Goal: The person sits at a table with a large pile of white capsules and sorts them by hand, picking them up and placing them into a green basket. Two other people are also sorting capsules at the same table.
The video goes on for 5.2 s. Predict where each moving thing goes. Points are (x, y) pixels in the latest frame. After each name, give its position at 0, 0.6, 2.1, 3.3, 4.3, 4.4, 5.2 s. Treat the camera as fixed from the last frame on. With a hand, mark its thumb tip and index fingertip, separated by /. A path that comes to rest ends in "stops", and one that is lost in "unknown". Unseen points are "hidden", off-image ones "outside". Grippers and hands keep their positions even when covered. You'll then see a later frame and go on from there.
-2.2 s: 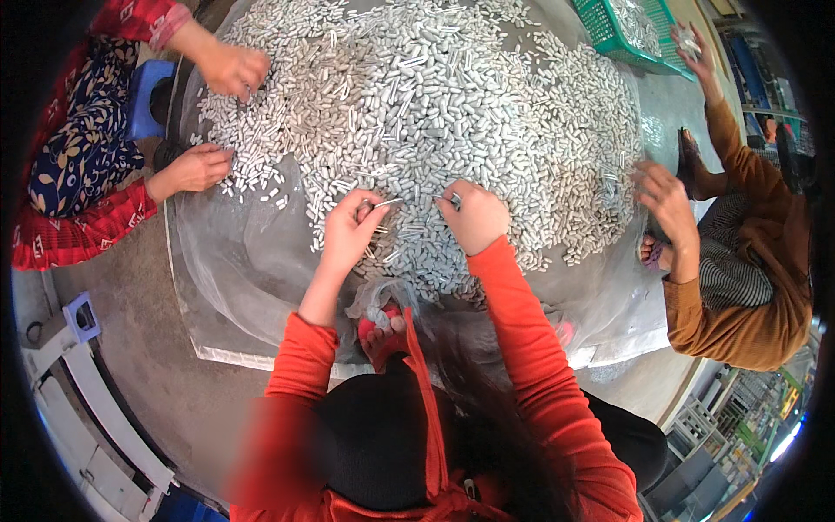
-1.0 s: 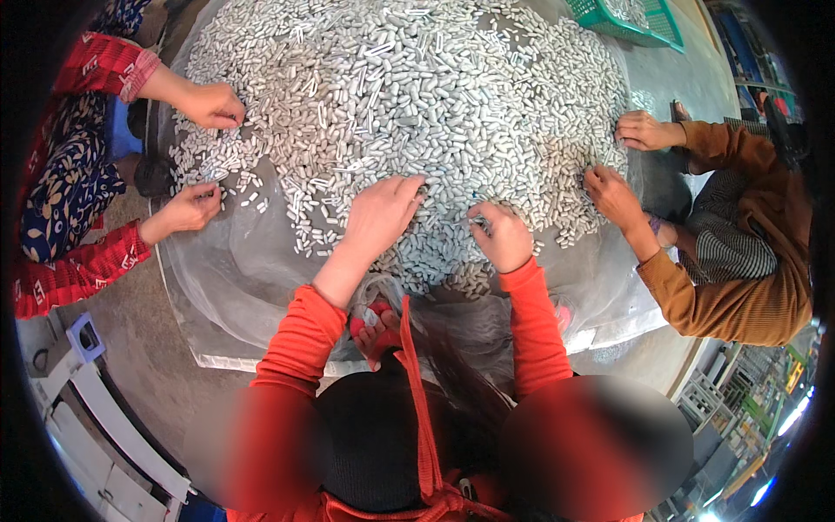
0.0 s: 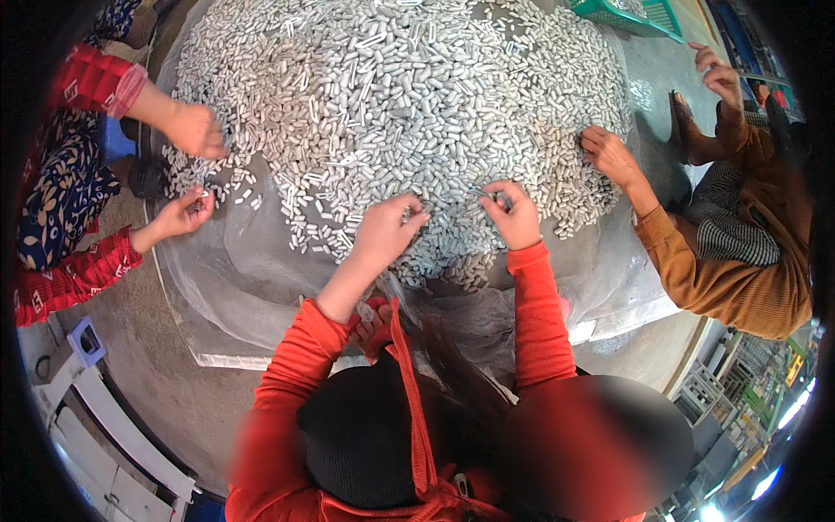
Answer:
bunch of slender silver pieces: (406, 215) (295, 228) (321, 239) (351, 240) (317, 209) (316, 211) (384, 231)
bunch of slender silver pieces: (501, 200) (435, 206) (388, 231) hidden hidden hidden hidden
left hand: (423, 217)/(414, 211) (313, 225)/(318, 224) (343, 235)/(328, 232) (363, 239)/(358, 235) (320, 213)/(308, 206) (322, 215)/(311, 208) (399, 237)/(397, 214)
right hand: (485, 199)/(489, 191) (427, 215)/(421, 197) (378, 237)/(383, 230) (396, 251)/(407, 243) (396, 260)/(400, 254) (397, 261)/(400, 255) (387, 181)/(362, 188)

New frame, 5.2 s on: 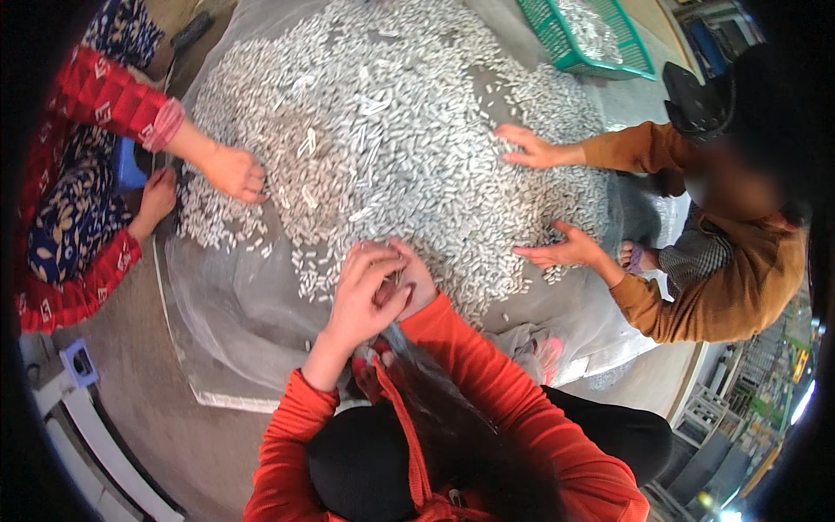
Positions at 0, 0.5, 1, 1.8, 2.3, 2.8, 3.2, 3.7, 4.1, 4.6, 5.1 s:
bunch of slender silver pieces: hidden hidden hidden hidden hidden (503, 228) (495, 219) (485, 208) (485, 246) (479, 250) (474, 254)
bunch of slender silver pieces: hidden hidden hidden hidden hidden hidden hidden (371, 227) (377, 229) (415, 232) (360, 235)
left hand: (402, 287)/(400, 266) (339, 272)/(341, 257) (318, 258)/(284, 220) (426, 251)/(424, 197) (419, 234)/(420, 220) (373, 249)/(374, 239) (410, 212)/(411, 198) (379, 227)/(383, 223) (393, 231)/(388, 226) (420, 240)/(415, 225) (356, 215)/(361, 214)
right hand: (389, 237)/(367, 242) (661, 61)/(613, 42) (439, 231)/(441, 196) (472, 222)/(459, 185) (455, 245)/(457, 229) (482, 223)/(488, 213) (463, 208)/(467, 203) (480, 211)/(485, 207) (471, 256)/(472, 242) (451, 260)/(461, 246) (458, 251)/(461, 236)

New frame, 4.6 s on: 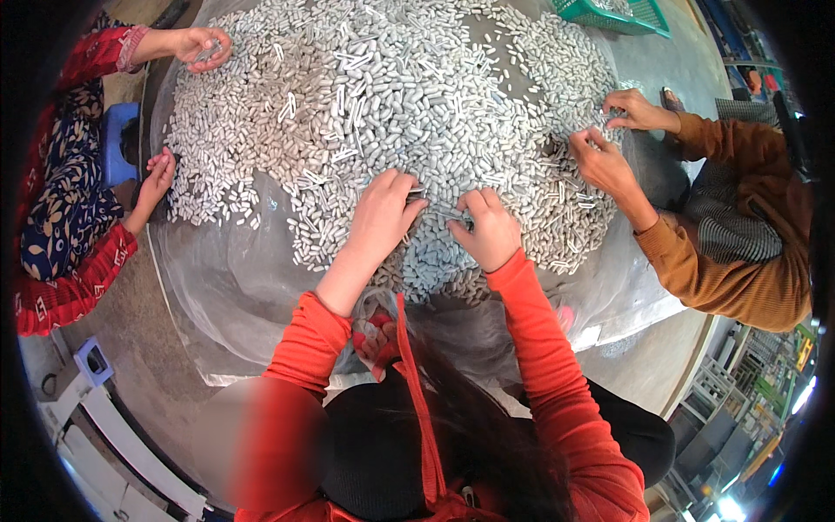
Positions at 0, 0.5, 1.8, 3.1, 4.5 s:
bunch of slender silver pieces: (485, 212) (479, 216) (431, 207) (434, 183) (538, 76)
bunch of slender silver pieces: (414, 193) (352, 199) (366, 196) (342, 189) hidden
left hand: (420, 201)/(413, 186) (347, 178)/(352, 177) (376, 205)/(375, 186) (361, 190)/(356, 188) (325, 172)/(325, 151)
right hand: (455, 222)/(465, 207) (462, 212)/(465, 196) (413, 214)/(420, 206) (437, 172)/(434, 163) (563, 68)/(552, 53)

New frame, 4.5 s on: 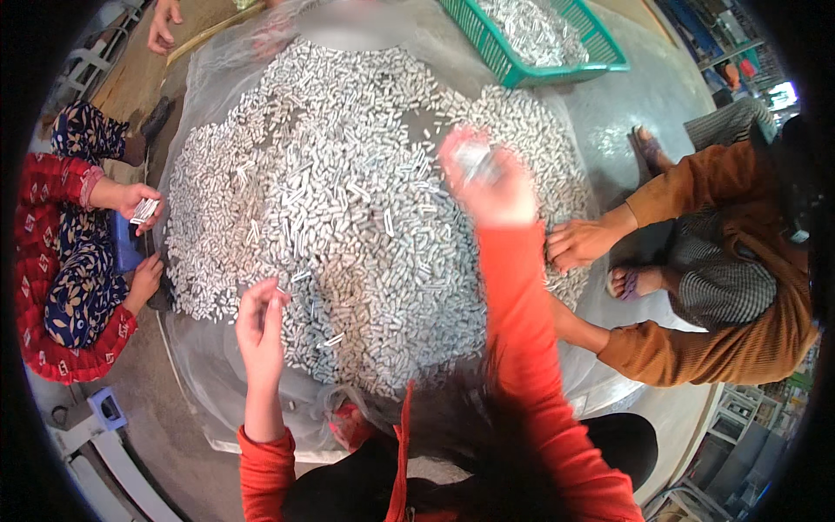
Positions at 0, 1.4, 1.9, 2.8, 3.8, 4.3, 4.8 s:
bunch of slender silver pieces: hidden hidden hidden (320, 294) (305, 293) (305, 277) hidden
bunch of slender silver pieces: hidden hidden hidden (374, 301) (438, 295) (475, 291) (462, 280)
left hand: (275, 299)/(273, 279) (307, 358)/(291, 334) (341, 350)/(311, 310) (321, 300)/(320, 286) (308, 296)/(304, 288) (317, 277)/(308, 271) (323, 292)/(324, 290)
right hand: (503, 143)/(486, 131) (376, 364)/(367, 350) (373, 361)/(365, 323) (376, 308)/(372, 296) (363, 289)/(364, 283) (484, 286)/(478, 270) (450, 280)/(455, 272)

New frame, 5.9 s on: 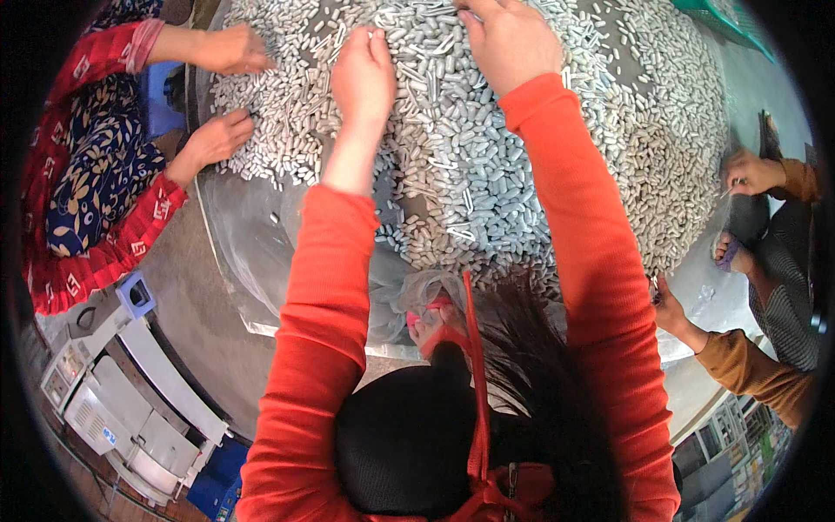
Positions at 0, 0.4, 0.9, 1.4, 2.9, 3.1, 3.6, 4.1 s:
bunch of slender silver pieces: hidden (442, 82) (414, 104) (384, 130) (368, 117) (362, 122) (370, 136) (350, 123)
bunch of slender silver pieces: (589, 131) (581, 107) (554, 95) (523, 84) (520, 116) (512, 116) (494, 117) (419, 124)
left hand: (379, 35)/(378, 38) (442, 96)/(441, 75) (462, 163)/(441, 149) (395, 144)/(392, 133) (367, 85)/(379, 84) (381, 118)/(385, 127) (383, 133)/(392, 136) (338, 99)/(352, 92)
right hand: (475, 19)/(471, 10) (567, 101)/(566, 90) (477, 89)/(470, 82) (481, 81)/(500, 80) (513, 104)/(511, 95) (468, 120)/(454, 109) (484, 108)/(473, 99) (431, 125)/(432, 114)

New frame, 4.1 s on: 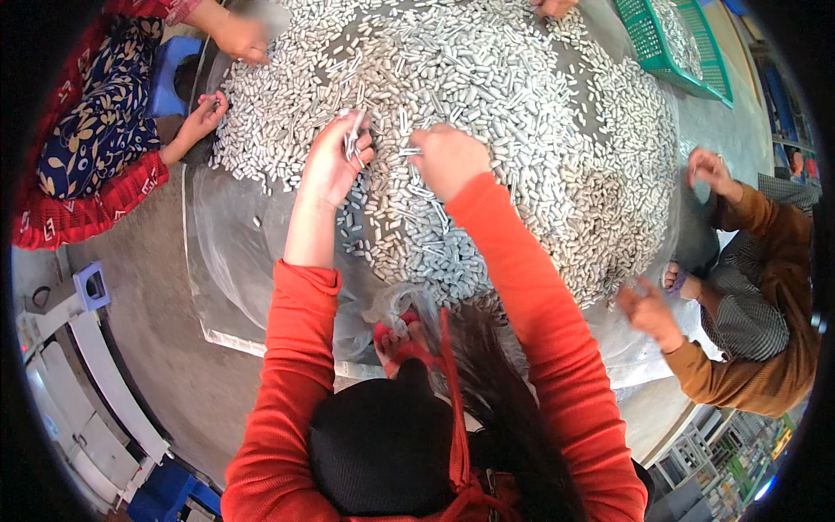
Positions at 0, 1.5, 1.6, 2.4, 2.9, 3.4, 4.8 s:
bunch of slender silver pieces: (354, 140) (351, 164) (360, 164) (345, 193) (347, 189) (385, 216) (423, 253)
bunch of slender silver pieces: (411, 151) (445, 184) (462, 180) (457, 203) (446, 201) (436, 200) (492, 220)
left hand: (348, 116)/(360, 113) (375, 165)/(375, 158) (386, 165)/(383, 161) (363, 186)/(369, 185) (358, 187)/(362, 184) (402, 222)/(399, 210) (431, 258)/(430, 245)
right hand: (421, 154)/(423, 145) (436, 183)/(438, 180) (445, 179)/(445, 175) (445, 200)/(451, 198) (443, 201)/(443, 199) (438, 199)/(438, 196) (492, 205)/(484, 189)

